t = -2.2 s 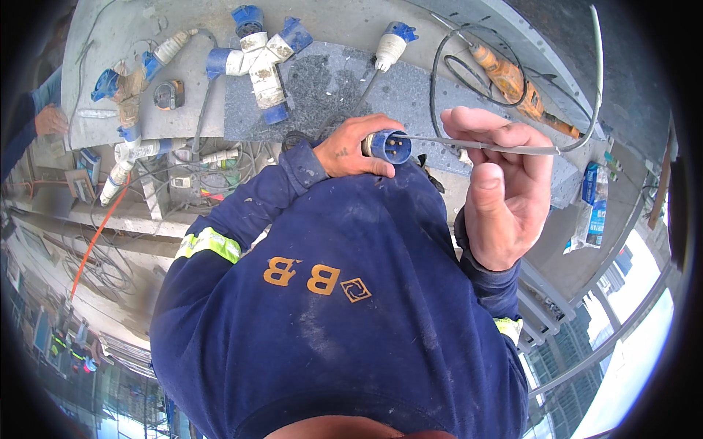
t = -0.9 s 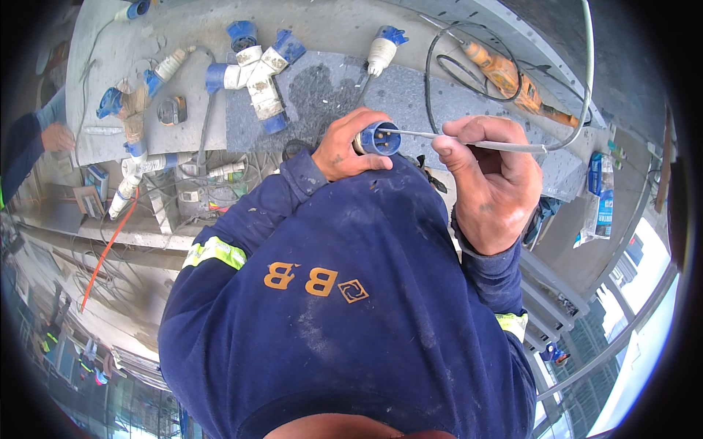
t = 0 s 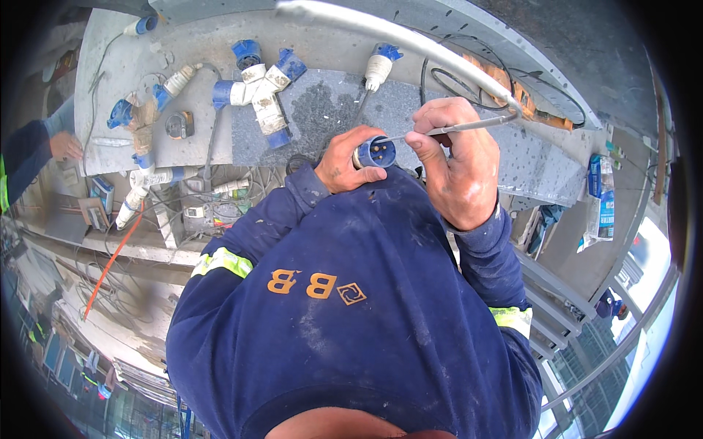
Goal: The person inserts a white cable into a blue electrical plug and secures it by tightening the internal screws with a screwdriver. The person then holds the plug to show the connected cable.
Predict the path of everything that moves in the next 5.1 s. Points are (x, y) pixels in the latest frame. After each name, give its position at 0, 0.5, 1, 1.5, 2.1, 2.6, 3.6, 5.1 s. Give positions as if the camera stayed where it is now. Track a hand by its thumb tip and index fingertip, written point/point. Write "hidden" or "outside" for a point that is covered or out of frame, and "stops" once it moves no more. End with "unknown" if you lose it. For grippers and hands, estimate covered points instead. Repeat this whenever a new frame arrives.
blue plug head: (377, 151) (369, 149) (369, 146) (374, 145) (361, 140) (353, 148) (335, 155) (338, 161)
bent metal rod screwdriver: (492, 122) (484, 156) (485, 107) (476, 97) (457, 93) (417, 61) (442, 58) (472, 89)
white plug housing: (357, 158) (350, 155) (350, 154) (356, 153) hidden hidden hidden (315, 169)
left hand: (388, 181)/(384, 137) (380, 176)/(377, 136) (384, 171)/(375, 131) (387, 167)/(375, 127) (378, 161)/(369, 123) (367, 166)/(359, 122) (340, 171)/(348, 136) (349, 189)/(347, 140)
right hand: (415, 132)/(423, 127) (408, 139)/(407, 100) (411, 121)/(411, 100) (411, 122)/(414, 110) (401, 120)/(395, 97) (367, 119)/(378, 114) (365, 113)/(361, 93) (389, 121)/(388, 103)

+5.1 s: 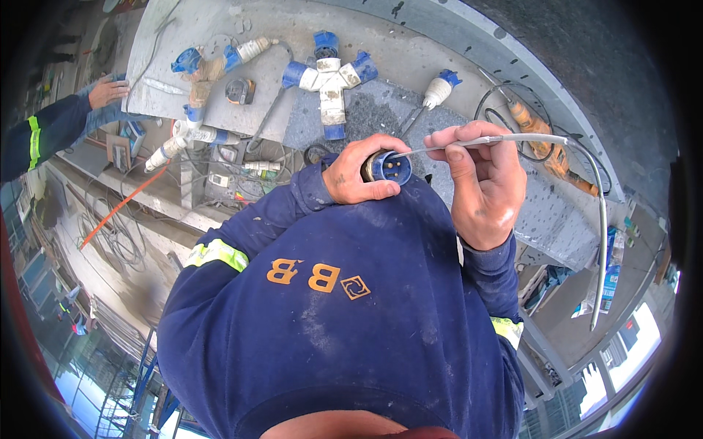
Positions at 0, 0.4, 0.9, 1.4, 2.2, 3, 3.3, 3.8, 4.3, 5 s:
bent metal rod screwdriver: (527, 137) (527, 130) (518, 123) (492, 76) (518, 105) (502, 99) (510, 98) (502, 89) (506, 97) (566, 205)
left hand: (395, 194)/(403, 151) (397, 193)/(406, 151) (399, 191)/(406, 149) (396, 183)/(403, 145) (397, 179)/(401, 141) (397, 183)/(400, 144) (396, 180)/(400, 141) (396, 181)/(399, 141) (397, 177)/(399, 138) (391, 195)/(400, 145)
right hand: (453, 144)/(458, 129) (452, 140)/(455, 124) (434, 134)/(437, 121) (433, 113)/(438, 82) (445, 120)/(444, 107) (442, 126)/(448, 106) (448, 123)/(447, 107) (445, 119)/(448, 93) (433, 127)/(434, 108) (497, 190)/(513, 183)

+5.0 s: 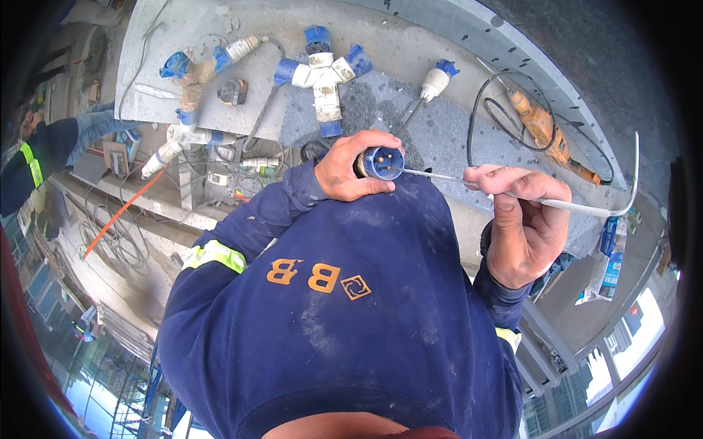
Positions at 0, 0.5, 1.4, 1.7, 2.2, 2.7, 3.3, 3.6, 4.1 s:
blue plug head: (383, 162) (386, 176) (382, 169) (383, 169) (385, 164) (388, 163) (389, 156) (394, 135) (393, 126)
bent metal rod screwdriver: (571, 206) (543, 242) (522, 289) (520, 277) (521, 258) (532, 215) (529, 190) (530, 157) (530, 151)
left hand: (390, 192)/(398, 141) (392, 204)/(405, 159) (388, 190)/(402, 158) (386, 184)/(399, 156) (388, 178)/(399, 149) (390, 176)/(398, 147) (389, 169)/(397, 141) (394, 145)/(398, 118) (397, 135)/(397, 107)
right hand: (499, 189)/(517, 184) (467, 211)/(480, 215) (437, 238)/(458, 244) (430, 249)/(455, 238) (443, 224)/(454, 221) (449, 191)/(469, 185) (465, 174)/(477, 173) (476, 143)/(495, 127) (466, 134)/(479, 121)

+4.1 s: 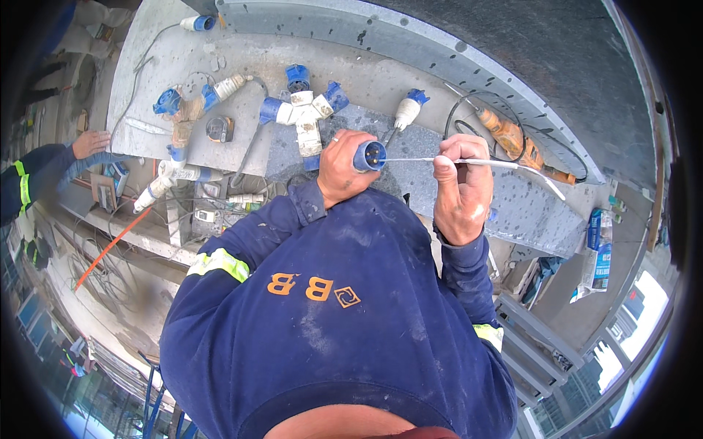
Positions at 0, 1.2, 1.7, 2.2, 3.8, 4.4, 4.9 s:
blue plug head: (370, 156) (363, 151) (362, 151) (362, 152) (348, 120) (338, 122) (336, 86)
bent metal rod screwdriver: (494, 162) (483, 129) (481, 123) (482, 131) (442, 171) stops
white plug housing: hidden hidden hidden hidden (351, 154) (344, 154) (372, 172)
left hand: (375, 164)/(372, 138) (371, 159)/(365, 133) (370, 158)/(364, 134) (370, 158)/(364, 133) (360, 129)/(360, 121) (339, 119)/(351, 114) (295, 71)/(356, 74)
right hand: (435, 156)/(445, 143) (431, 139)/(437, 117) (431, 136)/(441, 115) (426, 142)/(434, 132) (442, 182)/(440, 177) (334, 173)/(347, 146) (355, 197)/(369, 164)

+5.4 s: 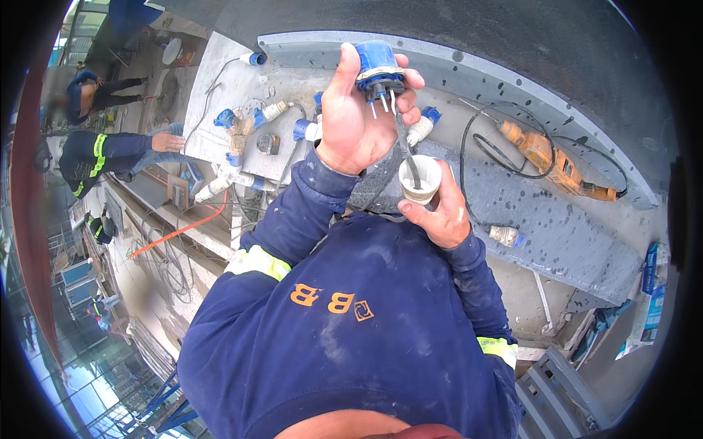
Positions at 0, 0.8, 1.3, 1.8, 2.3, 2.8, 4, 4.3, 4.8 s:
blue plug head: (378, 68) (403, 69) (418, 96) (402, 86) (409, 96) (411, 106) (410, 103) (406, 98) (410, 104)
white plug housing: (420, 179) (418, 173) (421, 191) (429, 196) (428, 202) (432, 206) (448, 189) (437, 187) (413, 202)
grey power cable: (404, 145) (419, 129) (434, 152) (429, 142) (433, 147) (442, 144) (448, 128) (445, 126) (444, 123)
left hand: (330, 48)/(400, 59) (374, 42)/(413, 68) (398, 68)/(435, 103) (365, 63)/(421, 82) (372, 72)/(428, 93) (385, 85)/(426, 100) (384, 72)/(419, 96) (379, 64)/(413, 92) (388, 71)/(420, 97)
right hand: (400, 202)/(413, 165) (419, 150)/(416, 148) (429, 167)/(422, 172) (438, 163)/(419, 162) (438, 163)/(425, 161) (455, 151)/(432, 162) (462, 127)/(445, 133) (439, 131)/(444, 112) (446, 120)/(439, 118)

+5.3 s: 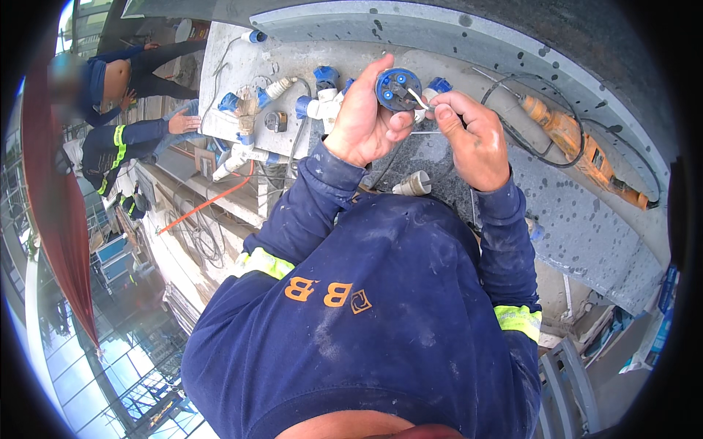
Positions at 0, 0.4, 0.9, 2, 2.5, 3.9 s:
blue plug head: (398, 89) (399, 93) (404, 104) (411, 114) (426, 107) (411, 66)
white plug housing: (413, 184) (413, 184) (413, 184) (413, 184) (413, 184) (442, 165)
grey power cable: (433, 110) (434, 112) (431, 123) (425, 133) (434, 130) (423, 171)
left hand: (379, 54)/(418, 91) (381, 60)/(417, 94) (393, 75)/(416, 89) (405, 88)/(414, 92) (422, 85)/(426, 90) (392, 181)/(390, 165)
right hand: (438, 106)/(431, 107) (438, 107)/(433, 109) (421, 120)/(428, 116) (424, 131)/(431, 131) (433, 111)/(441, 114) (454, 167)/(449, 143)

